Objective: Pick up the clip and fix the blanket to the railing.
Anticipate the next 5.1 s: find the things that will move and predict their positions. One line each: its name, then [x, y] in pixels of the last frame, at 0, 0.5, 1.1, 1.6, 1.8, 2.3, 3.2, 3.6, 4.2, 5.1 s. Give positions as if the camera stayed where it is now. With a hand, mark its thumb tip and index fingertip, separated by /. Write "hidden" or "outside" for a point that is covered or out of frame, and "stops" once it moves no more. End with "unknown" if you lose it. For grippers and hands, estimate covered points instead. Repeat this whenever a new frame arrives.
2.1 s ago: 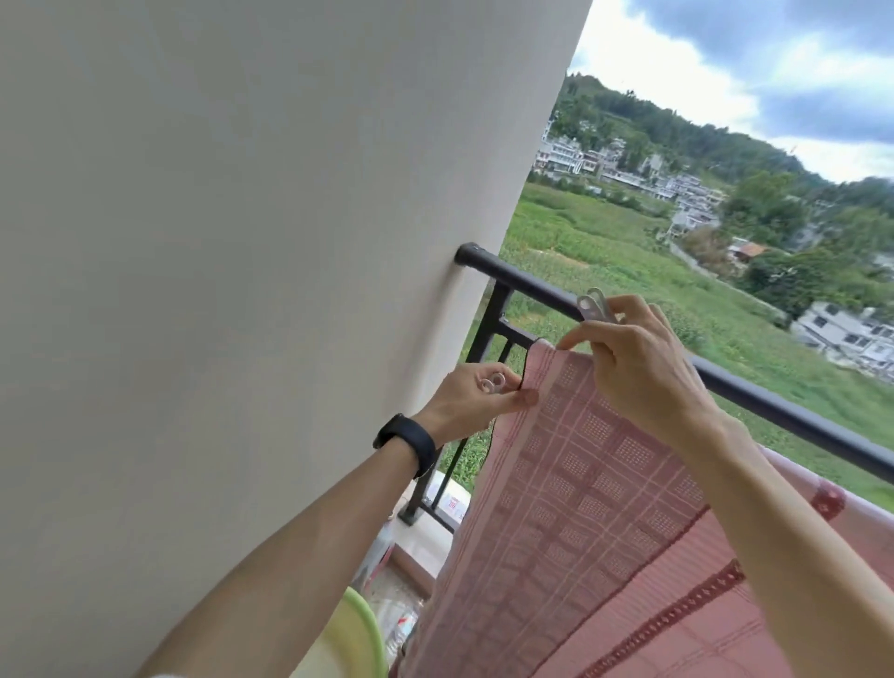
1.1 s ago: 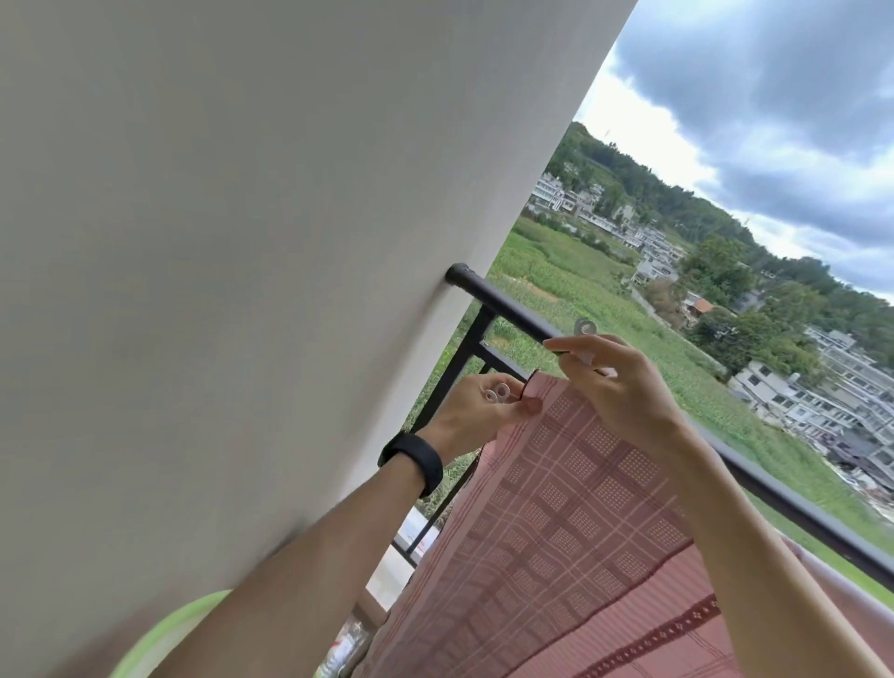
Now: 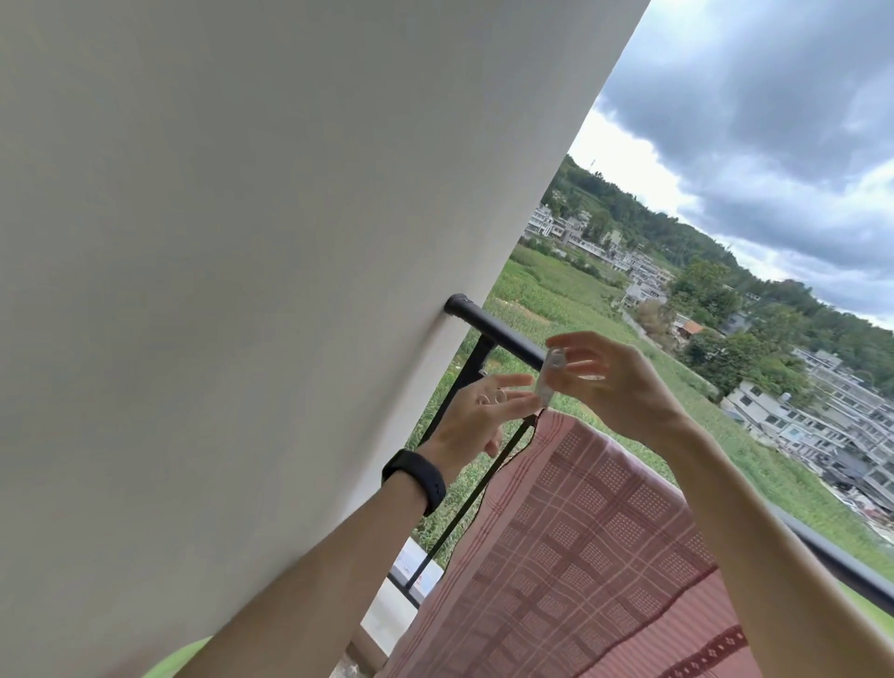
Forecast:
translucent grey plastic clip: [550, 377] [535, 380] [537, 402] [549, 401] [542, 415] [528, 403] [528, 403] [528, 403] hidden hidden
translucent grey plastic clip: [492, 398] [493, 418] [492, 446] [503, 425] [502, 426] [484, 429] [452, 584] [454, 592] [429, 578] [400, 650]
pink patterned blanket: [587, 566] [588, 568] [591, 591] [590, 572] [584, 570] [581, 584] [567, 577] [576, 578] [538, 577] [491, 612]
left hand: [539, 397]/[532, 382] [537, 420]/[524, 394] [532, 445]/[527, 445] [544, 431]/[536, 431] [546, 429]/[536, 427] [520, 435]/[514, 424] [412, 621]/[406, 571] [435, 601]/[447, 584] [426, 586]/[422, 582] [392, 626]/[380, 633]
right hand: [545, 379]/[542, 343] [547, 365]/[545, 346] [523, 373]/[521, 366] [530, 373]/[531, 369] [522, 388]/[524, 383] [500, 409]/[509, 375] [449, 596]/[454, 578] [456, 609]/[458, 580] [427, 584]/[429, 564] [390, 644]/[401, 621]

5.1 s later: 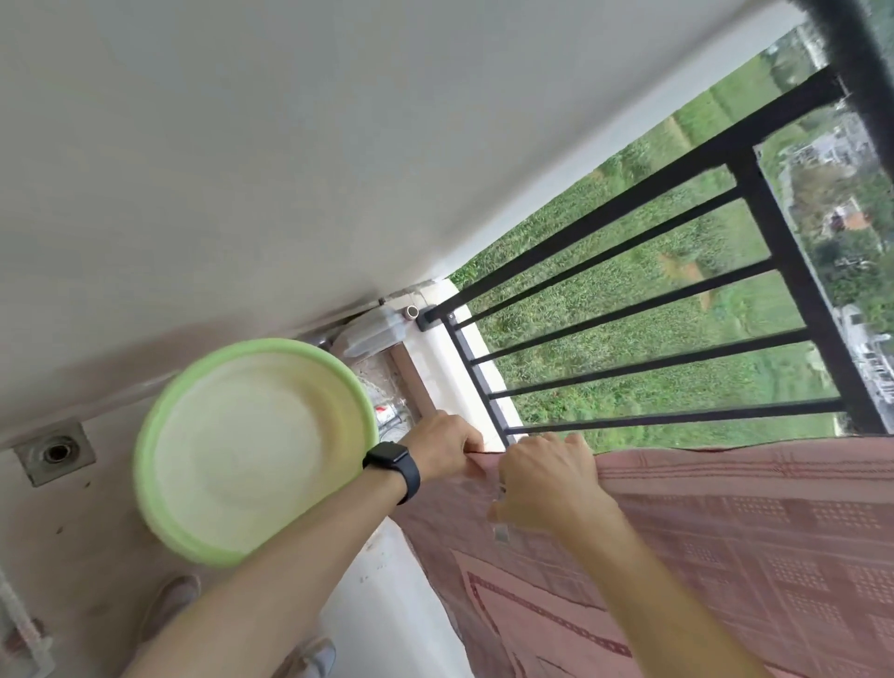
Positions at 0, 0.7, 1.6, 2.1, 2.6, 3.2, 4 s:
translucent grey plastic clip: [501, 520] [464, 510] [437, 494] hidden hidden [433, 477] [424, 454]
pink patterned blanket: [670, 559] [627, 561] [582, 539] [587, 568] [577, 552] [570, 541] [545, 555]
left hand: [484, 467]/[466, 466] [443, 455]/[446, 459] [411, 463]/[420, 461] [415, 463]/[434, 460] [430, 445]/[431, 454] [429, 459]/[439, 458] [427, 453]/[428, 460]
right hand: [490, 507]/[509, 483] [452, 497]/[469, 480] [426, 489]/[450, 476] [456, 543]/[461, 539] [440, 485]/[451, 487] [431, 474]/[462, 471] [431, 433]/[439, 426]

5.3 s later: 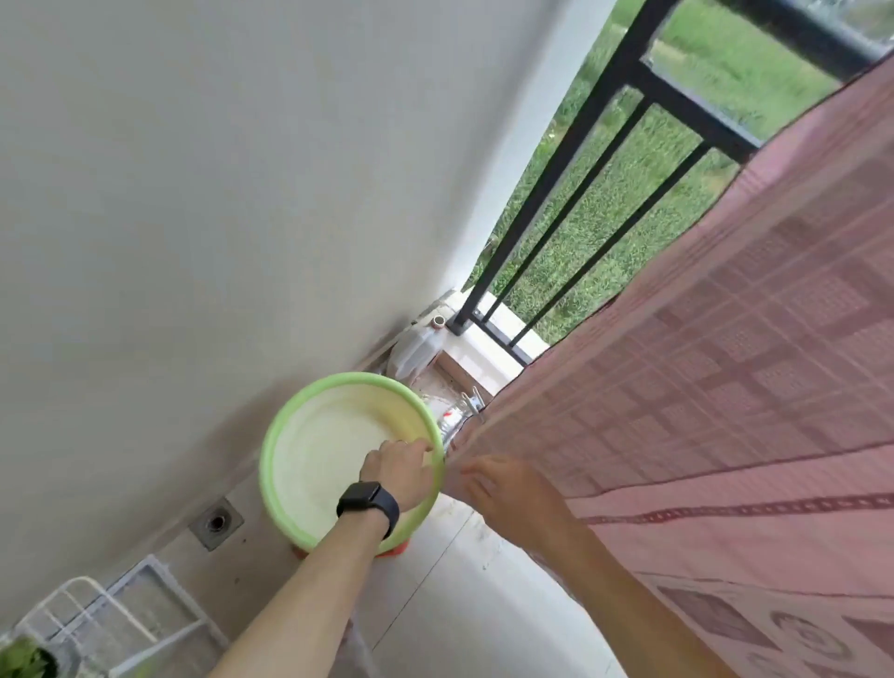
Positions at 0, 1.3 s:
pink patterned blanket: [726, 433] outside
left hand: [427, 463]/[431, 443] outside
right hand: [466, 478]/[456, 474] outside

